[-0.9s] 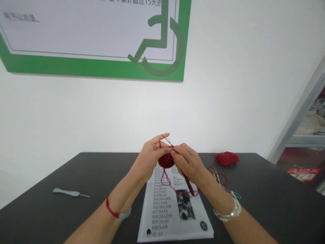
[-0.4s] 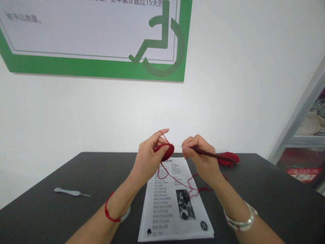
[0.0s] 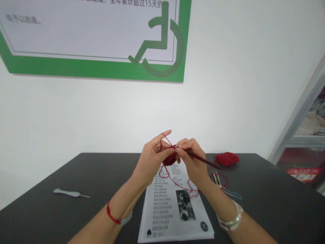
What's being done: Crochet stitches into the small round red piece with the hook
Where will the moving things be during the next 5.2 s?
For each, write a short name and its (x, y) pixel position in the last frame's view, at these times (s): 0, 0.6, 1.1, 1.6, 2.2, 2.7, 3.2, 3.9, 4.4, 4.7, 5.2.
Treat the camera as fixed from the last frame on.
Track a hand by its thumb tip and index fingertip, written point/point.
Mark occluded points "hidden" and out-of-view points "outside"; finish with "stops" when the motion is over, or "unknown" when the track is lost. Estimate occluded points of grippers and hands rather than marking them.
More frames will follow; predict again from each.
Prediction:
small round red crochet piece: (170, 157) (163, 159) (160, 166) (169, 157) (170, 162) (169, 163) (168, 163) (170, 164) (165, 154) (165, 152) (169, 157)
crochet hook with dark red handle: (197, 157) (202, 152) (204, 149) (197, 144) (197, 144) (201, 145) (207, 152) (192, 169) (195, 170) (201, 151) (197, 154)
left hand: (177, 148)/(172, 131) (170, 150)/(171, 134) (169, 160)/(177, 145) (178, 150)/(175, 134) (178, 151)/(170, 129) (177, 154)/(173, 135) (177, 152)/(171, 135) (176, 153)/(171, 136) (171, 145)/(163, 128) (169, 147)/(166, 130) (178, 149)/(173, 132)
right hand: (178, 150)/(181, 153) (183, 150)/(188, 150) (190, 153)/(195, 152) (185, 142)/(189, 145) (183, 143)/(187, 146) (187, 145)/(193, 149) (184, 149)/(190, 153) (175, 158)/(174, 164) (176, 156)/(176, 162) (182, 148)/(185, 153) (179, 149)/(181, 152)

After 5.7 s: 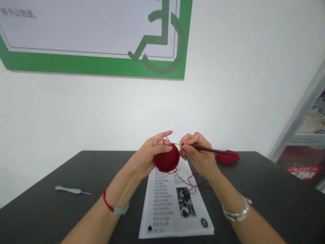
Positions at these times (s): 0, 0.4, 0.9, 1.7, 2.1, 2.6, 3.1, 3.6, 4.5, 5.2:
small round red crochet piece: (167, 159) (162, 161) (159, 166) (170, 156) (168, 155) (168, 152) (167, 149) (169, 150) (172, 137) (172, 141)
crochet hook with dark red handle: (201, 148) (206, 147) (208, 151) (203, 144) (209, 148) (201, 166) (192, 164) (199, 158) (208, 130) (204, 135)
left hand: (174, 147)/(173, 131) (174, 154)/(174, 135) (171, 159)/(178, 144) (178, 147)/(173, 130) (176, 146)/(171, 131) (173, 143)/(167, 129) (176, 142)/(169, 130) (179, 141)/(177, 128) (176, 132)/(177, 121) (179, 132)/(176, 122)
right hand: (183, 147)/(188, 147) (187, 150)/(192, 150) (190, 155)/(195, 153) (188, 143)/(194, 146) (187, 146)/(193, 148) (182, 151)/(183, 157) (177, 150)/(176, 154) (180, 148)/(180, 151) (189, 130)/(194, 133) (182, 133)/(186, 134)

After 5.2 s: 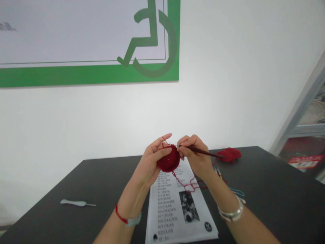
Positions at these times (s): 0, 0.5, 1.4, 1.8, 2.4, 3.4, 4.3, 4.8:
small round red crochet piece: (168, 159) (162, 160) (165, 158) (165, 161) (164, 156) (165, 156) (167, 160) (165, 162)
crochet hook with dark red handle: (200, 151) (199, 147) (193, 144) (197, 148) (198, 159) (198, 156) (195, 151) (195, 152)
left hand: (174, 149)/(171, 135) (170, 154)/(171, 140) (173, 151)/(171, 139) (171, 152)/(169, 141) (168, 148)/(166, 139) (169, 147)/(161, 130) (175, 152)/(168, 131) (170, 152)/(168, 135)
right hand: (178, 149)/(182, 150) (182, 150)/(188, 150) (181, 143)/(185, 146) (181, 149)/(187, 150) (176, 153)/(180, 156) (177, 151)/(181, 154) (177, 149)/(181, 152) (178, 151)/(182, 152)

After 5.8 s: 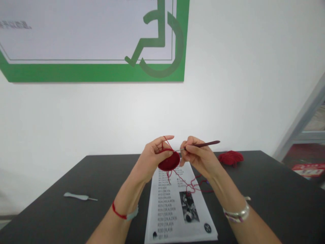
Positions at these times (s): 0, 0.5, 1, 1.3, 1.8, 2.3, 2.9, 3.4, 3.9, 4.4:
small round red crochet piece: (169, 161) (170, 160) (169, 156) (170, 155) (169, 157) (167, 152) (170, 158) (168, 160) (164, 163) (162, 170)
crochet hook with dark red handle: (196, 146) (201, 147) (206, 160) (195, 168) (186, 172) (203, 154) (198, 150) (202, 154) (209, 154) (209, 155)
left hand: (175, 153)/(175, 139) (176, 150)/(174, 137) (175, 146)/(171, 133) (175, 147)/(169, 133) (176, 147)/(171, 132) (170, 146)/(170, 130) (177, 150)/(172, 130) (174, 149)/(172, 134) (172, 156)/(176, 141) (170, 163)/(178, 150)
right hand: (185, 147)/(190, 149) (188, 146)/(192, 148) (184, 152)/(188, 156) (178, 154)/(179, 158) (176, 157)/(173, 164) (183, 150)/(187, 154) (182, 149)/(186, 152) (182, 151)/(186, 152) (188, 155)/(194, 155) (189, 161)/(195, 160)

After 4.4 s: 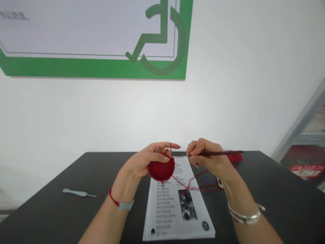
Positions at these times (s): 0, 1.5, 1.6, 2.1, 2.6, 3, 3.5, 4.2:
small round red crochet piece: (161, 168) (169, 156) (169, 155) (169, 155) (169, 155) (170, 158) (169, 151) (168, 152)
crochet hook with dark red handle: (209, 154) (203, 146) (207, 148) (207, 163) (204, 160) (196, 167) (190, 174) (207, 155)
left hand: (170, 161)/(178, 148) (175, 147)/(173, 135) (175, 147)/(173, 134) (173, 144)/(171, 133) (174, 145)/(170, 132) (179, 148)/(175, 134) (171, 144)/(167, 128) (170, 146)/(173, 134)
right hand: (189, 160)/(195, 158) (189, 144)/(194, 148) (189, 146)/(195, 149) (183, 153)/(186, 156) (182, 151)/(185, 155) (178, 154)/(177, 161) (177, 157)/(177, 167) (185, 149)/(189, 154)

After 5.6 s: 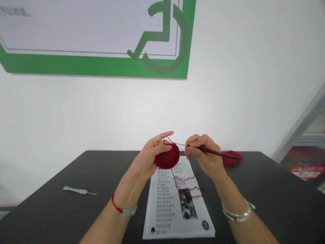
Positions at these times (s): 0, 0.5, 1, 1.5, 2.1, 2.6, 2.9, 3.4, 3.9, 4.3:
small round red crochet piece: (167, 156) (165, 161) (165, 162) (174, 157) (177, 158) (178, 158) (176, 157) (174, 157) (174, 154) (175, 158)
crochet hook with dark red handle: (207, 151) (212, 151) (206, 150) (206, 162) (203, 159) (202, 165) (205, 152) (209, 154) (201, 172) (200, 165)
left hand: (174, 147)/(173, 133) (174, 154)/(178, 140) (174, 157)/(179, 144) (179, 147)/(177, 134) (180, 147)/(177, 135) (181, 147)/(178, 135) (178, 145)/(174, 134) (176, 145)/(172, 133) (175, 144)/(170, 132) (180, 149)/(177, 135)
right hand: (188, 148)/(193, 149) (192, 154)/(198, 154) (193, 154)/(199, 154) (184, 151)/(186, 151) (182, 150)/(183, 149) (184, 149)/(182, 151) (183, 149)/(185, 148) (184, 150)/(185, 150) (181, 152)/(177, 156) (180, 151)/(179, 155)

